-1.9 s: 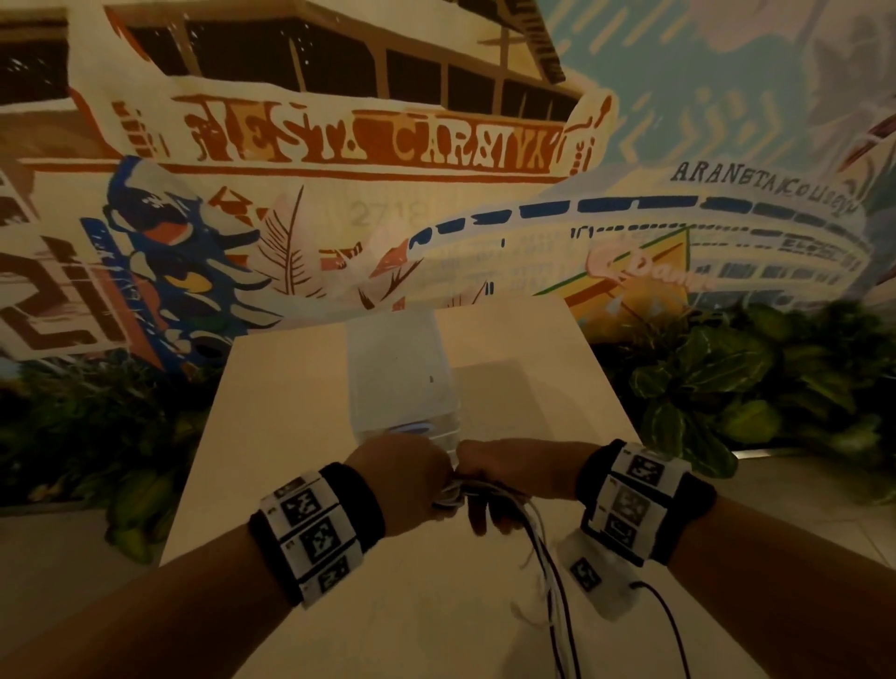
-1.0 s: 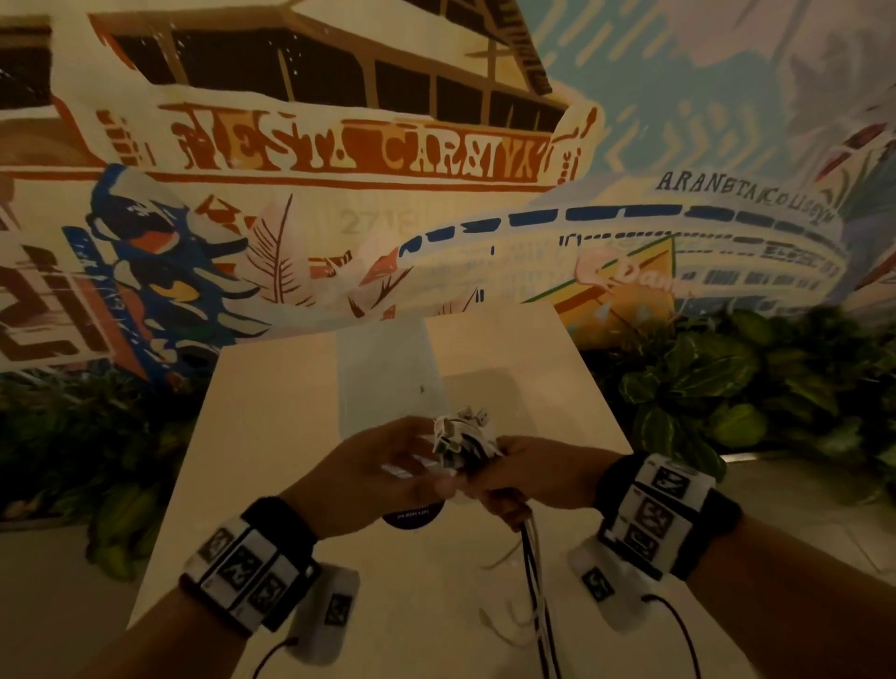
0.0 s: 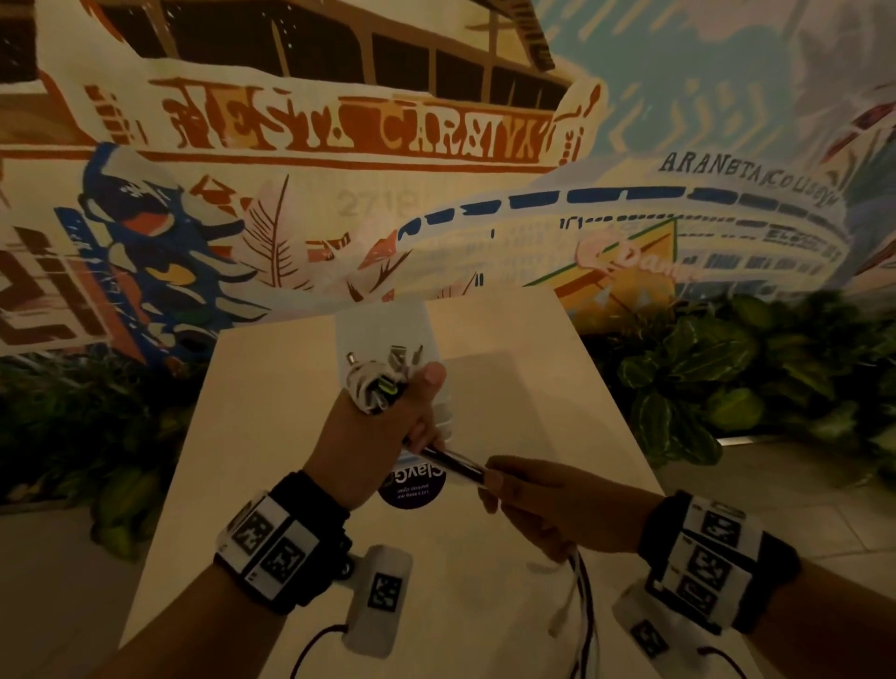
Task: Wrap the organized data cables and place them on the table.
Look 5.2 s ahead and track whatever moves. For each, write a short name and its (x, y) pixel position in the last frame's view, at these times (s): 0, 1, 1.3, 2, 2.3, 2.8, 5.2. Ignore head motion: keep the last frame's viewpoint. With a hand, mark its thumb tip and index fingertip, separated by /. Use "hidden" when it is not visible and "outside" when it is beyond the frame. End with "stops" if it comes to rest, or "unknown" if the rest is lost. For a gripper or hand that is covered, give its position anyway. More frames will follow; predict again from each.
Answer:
bundle of black and white data cables: (388, 389) (452, 471) (446, 447) (481, 469) (472, 482) (455, 443) (474, 486)
left hand: (442, 374)/(408, 414) (449, 469)/(437, 459) (450, 464)/(419, 463) (478, 475)/(447, 477) (458, 474)/(429, 484) (494, 472)/(503, 423) (483, 496)/(491, 428)
right hand: (484, 476)/(495, 511) (480, 446)/(484, 479) (477, 441)/(494, 458) (450, 528)/(468, 516) (457, 513)/(466, 516) (442, 487)/(433, 485) (475, 503)/(498, 521)

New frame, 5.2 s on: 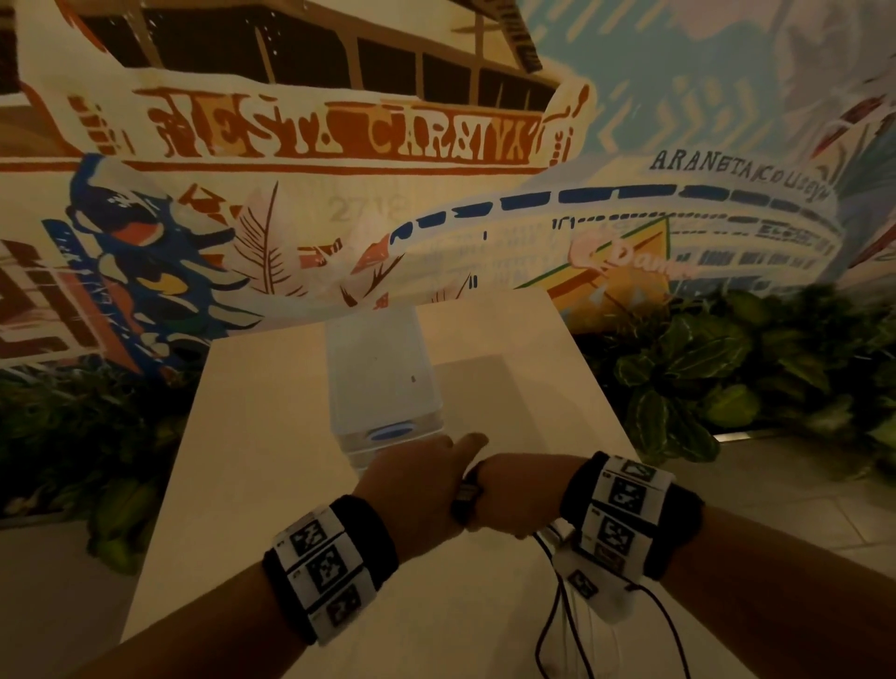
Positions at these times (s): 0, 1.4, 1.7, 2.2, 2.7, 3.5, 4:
bundle of black and white data cables: (466, 497) (425, 436) (445, 463) (460, 502) (478, 514) (461, 507) (469, 512)
left hand: (475, 507)/(482, 437) (457, 458)/(462, 432) (460, 476)/(433, 472) (452, 497)/(436, 492) (461, 493)/(431, 510) (436, 493)/(419, 511) (434, 475)/(418, 499)
right hand: (467, 514)/(490, 532) (435, 503)/(427, 503) (458, 491)/(467, 517) (455, 411)/(450, 527) (439, 523)/(449, 525) (439, 545)/(444, 547) (441, 535)/(439, 529)

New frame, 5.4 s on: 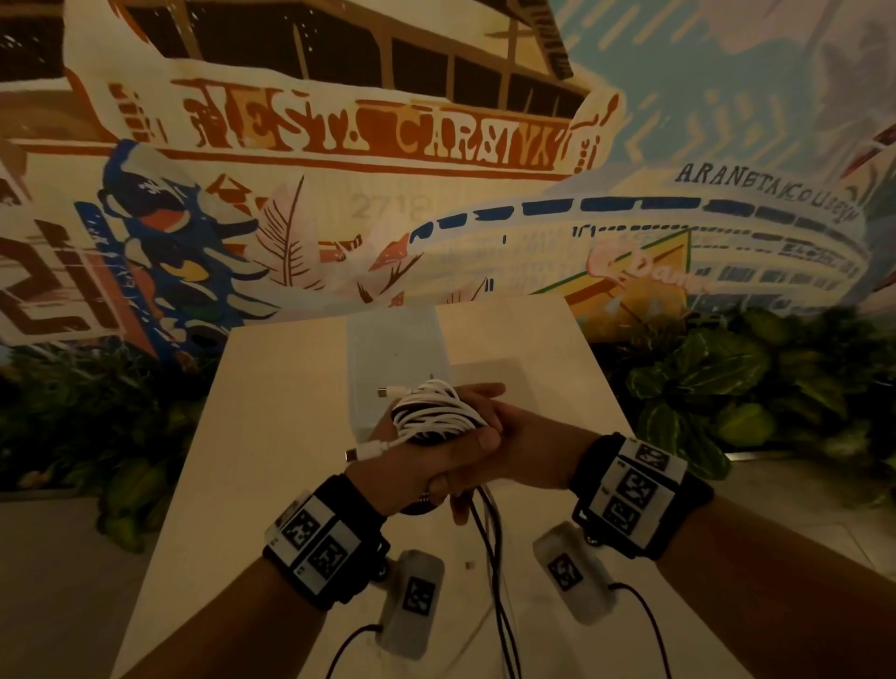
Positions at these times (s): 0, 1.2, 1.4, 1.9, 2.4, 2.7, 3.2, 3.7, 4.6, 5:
bundle of black and white data cables: (434, 419) (448, 458) (456, 466) (483, 494) (463, 489) (459, 474) (464, 431) (437, 424) (438, 434) (462, 486)
left hand: (491, 431)/(496, 421) (458, 473)/(451, 452) (461, 476)/(456, 449) (455, 492)/(437, 490) (442, 497)/(431, 498) (461, 492)/(470, 440) (477, 467)/(493, 435) (491, 425)/(493, 427) (463, 449)/(474, 431) (470, 492)/(464, 488)
right hand: (441, 477)/(410, 422) (467, 418)/(471, 494) (462, 407)/(462, 495) (444, 497)/(454, 507) (459, 511)/(473, 518) (458, 498)/(474, 503) (458, 481)/(438, 466) (429, 484)/(409, 481) (448, 494)/(455, 511) (476, 477)/(480, 486)

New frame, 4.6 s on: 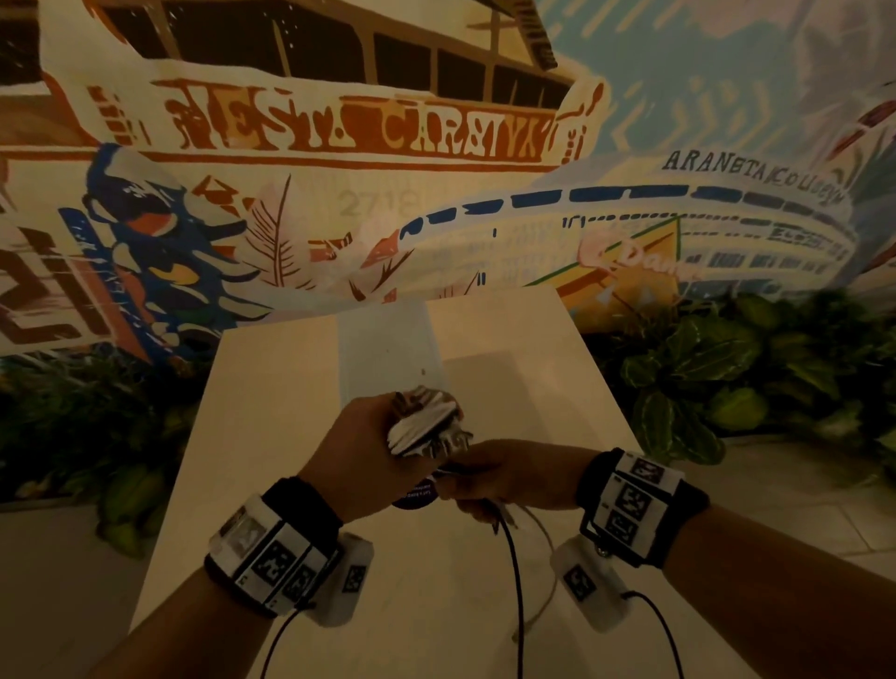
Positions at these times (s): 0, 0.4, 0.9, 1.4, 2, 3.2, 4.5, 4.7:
bundle of black and white data cables: (427, 427) (453, 478) (474, 486) (462, 481) (451, 444) (386, 420) (445, 486) (447, 490)
left hand: (452, 440)/(463, 423) (460, 483)/(456, 479) (442, 472)/(443, 467) (453, 471)/(443, 484) (447, 486)/(430, 368) (417, 441)/(410, 433) (439, 497)/(416, 498) (444, 491)/(422, 492)
right hand: (440, 486)/(446, 502) (467, 468)/(471, 477) (439, 486)/(438, 488) (440, 524)/(457, 515) (458, 496)/(466, 492) (433, 477)/(451, 504) (415, 529)/(429, 526) (434, 524)/(437, 523)

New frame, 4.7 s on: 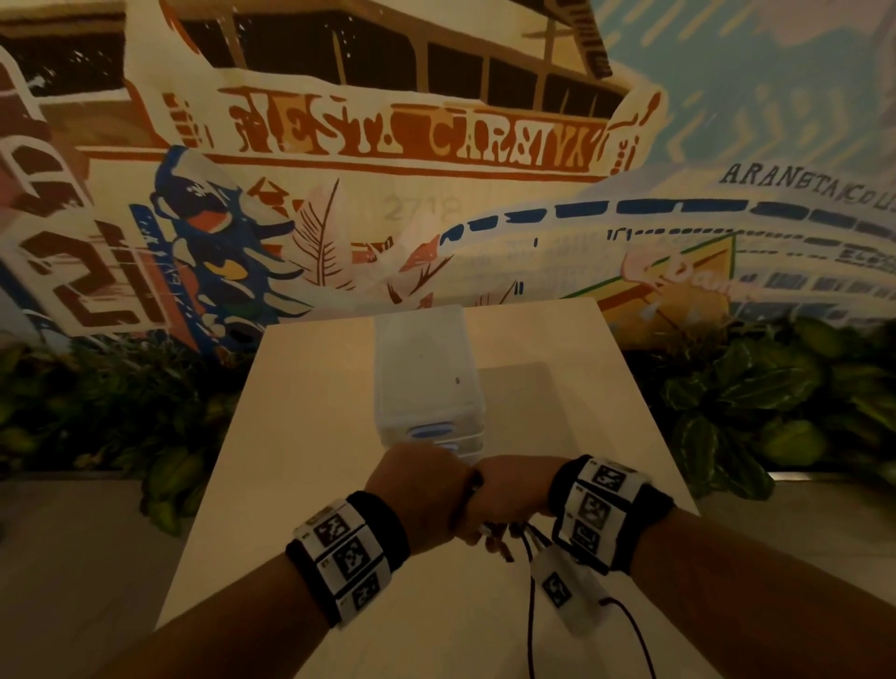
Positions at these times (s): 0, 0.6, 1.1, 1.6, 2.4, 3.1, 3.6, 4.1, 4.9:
bundle of black and white data cables: (476, 504) (475, 461) (443, 456) (422, 433) (465, 494) (489, 506) (475, 494) (466, 475) (437, 462)
left hand: (473, 504)/(451, 503) (454, 508)/(433, 409) (492, 475)/(498, 442) (465, 439)/(455, 441) (465, 500)/(484, 464) (476, 490)/(477, 471) (466, 486)/(463, 499) (477, 495)/(484, 402) (485, 478)/(489, 442)
right hand: (461, 537)/(465, 537) (484, 495)/(485, 506) (440, 495)/(414, 489) (425, 505)/(426, 524) (475, 405)/(437, 498) (447, 538)/(448, 526) (466, 534)/(464, 531) (465, 518)/(453, 499) (439, 528)/(418, 502)

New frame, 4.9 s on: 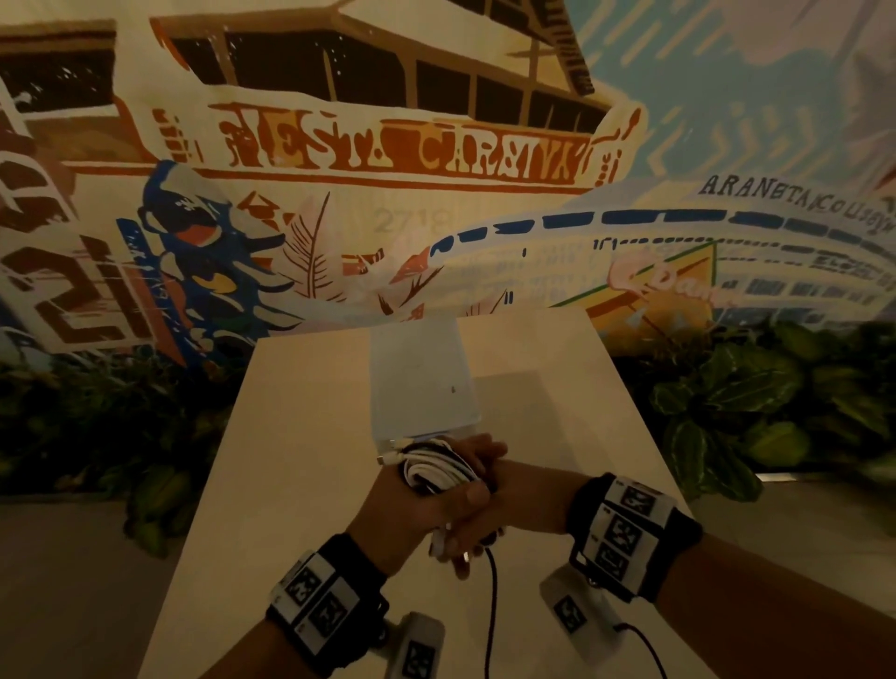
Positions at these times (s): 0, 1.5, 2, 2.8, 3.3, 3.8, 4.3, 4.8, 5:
bundle of black and white data cables: (438, 470) (446, 495) (472, 516) (461, 498) (457, 456) (445, 466) (426, 445) (443, 466) (447, 480)
left hand: (487, 484)/(488, 449) (445, 527)/(449, 495) (468, 507)/(455, 483) (460, 524)/(459, 494) (439, 529)/(427, 431) (489, 499)/(492, 441) (473, 459)/(475, 447) (480, 499)/(487, 457) (480, 517)/(494, 463)
right hand: (441, 536)/(420, 510) (471, 457)/(467, 510) (443, 499)/(459, 523) (468, 516)/(499, 516) (481, 491)/(511, 494) (453, 515)/(430, 502) (431, 532)/(414, 509) (447, 550)/(446, 548) (456, 560)/(466, 559)

